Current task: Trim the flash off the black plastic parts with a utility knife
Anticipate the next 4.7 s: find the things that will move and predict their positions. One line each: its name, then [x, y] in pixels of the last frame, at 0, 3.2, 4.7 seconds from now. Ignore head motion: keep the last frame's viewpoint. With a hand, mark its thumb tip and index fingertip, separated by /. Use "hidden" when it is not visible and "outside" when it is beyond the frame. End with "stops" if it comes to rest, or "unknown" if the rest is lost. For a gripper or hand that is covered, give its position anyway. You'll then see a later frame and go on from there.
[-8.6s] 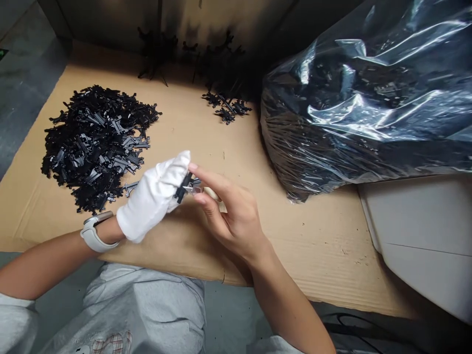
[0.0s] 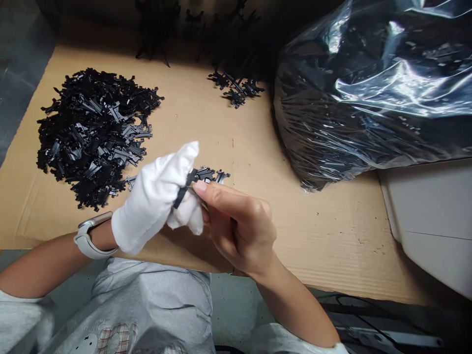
utility knife: [204, 205] [220, 186] [231, 159]
right hand: [198, 209]/[190, 185] [208, 189]/[195, 166] [203, 173]/[221, 179]

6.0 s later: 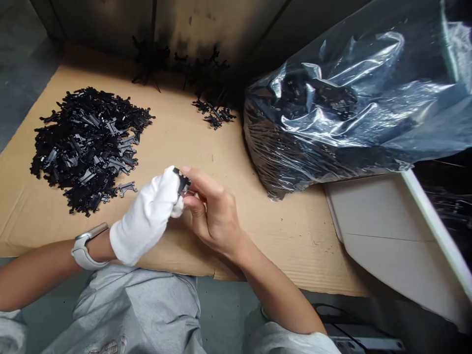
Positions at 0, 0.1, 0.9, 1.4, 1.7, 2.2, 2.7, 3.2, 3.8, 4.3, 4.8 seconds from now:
utility knife: [193, 195] [194, 194] [194, 197] [197, 196] [204, 196] [214, 189] [236, 187] [222, 184] [235, 169] [181, 159] [142, 140]
black plastic part: [181, 182] [182, 182] [183, 185] [184, 185] [185, 187] [183, 188] [200, 184] [197, 181] [197, 187] hidden hidden
left hand: [175, 177]/[180, 198] [177, 179]/[180, 198] [176, 176]/[178, 203] [178, 175]/[179, 204] [181, 172]/[177, 209] [192, 187]/[168, 205] unknown
right hand: [181, 196]/[176, 171] [183, 195]/[176, 171] [186, 203]/[178, 170] [184, 201]/[180, 177] [192, 206]/[185, 173] [189, 186]/[183, 181] [213, 173]/[214, 189] [219, 188]/[200, 166] [242, 168]/[223, 153] [174, 162]/[167, 163] [135, 152]/[134, 148]

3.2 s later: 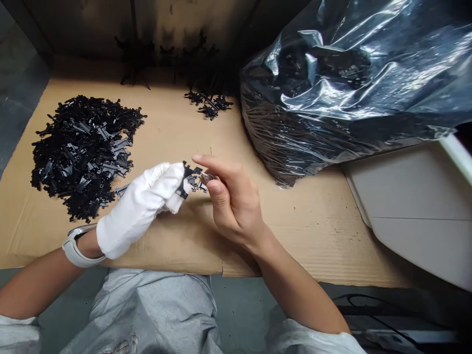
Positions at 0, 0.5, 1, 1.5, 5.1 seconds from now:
utility knife: [211, 179] [225, 161] [175, 157] [136, 143] [184, 196]
left hand: [182, 168]/[175, 198] [188, 174]/[178, 198] [185, 180]/[177, 177] [192, 178]/[188, 181] [187, 195]/[186, 179]
right hand: [208, 183]/[186, 162] [231, 159]/[211, 145] [168, 160]/[162, 162] [131, 155]/[129, 151] [179, 206]/[163, 175]

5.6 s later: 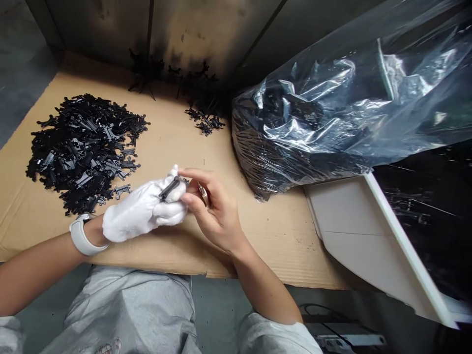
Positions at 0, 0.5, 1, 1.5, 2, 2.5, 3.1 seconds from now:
utility knife: [204, 194] [204, 195] [208, 182] [199, 187] [214, 169] [141, 148] [200, 191]
left hand: [190, 185]/[166, 204] [195, 188]/[177, 194] [177, 169]/[176, 189] [170, 182]/[180, 189] [187, 193]/[185, 198] [187, 188]/[181, 191] [167, 158]/[168, 168]
right hand: [183, 195]/[176, 175] [173, 187]/[180, 192] [208, 185]/[196, 162] [191, 188]/[182, 173] [195, 165]/[193, 159] [137, 156]/[134, 154] [163, 182]/[179, 184]

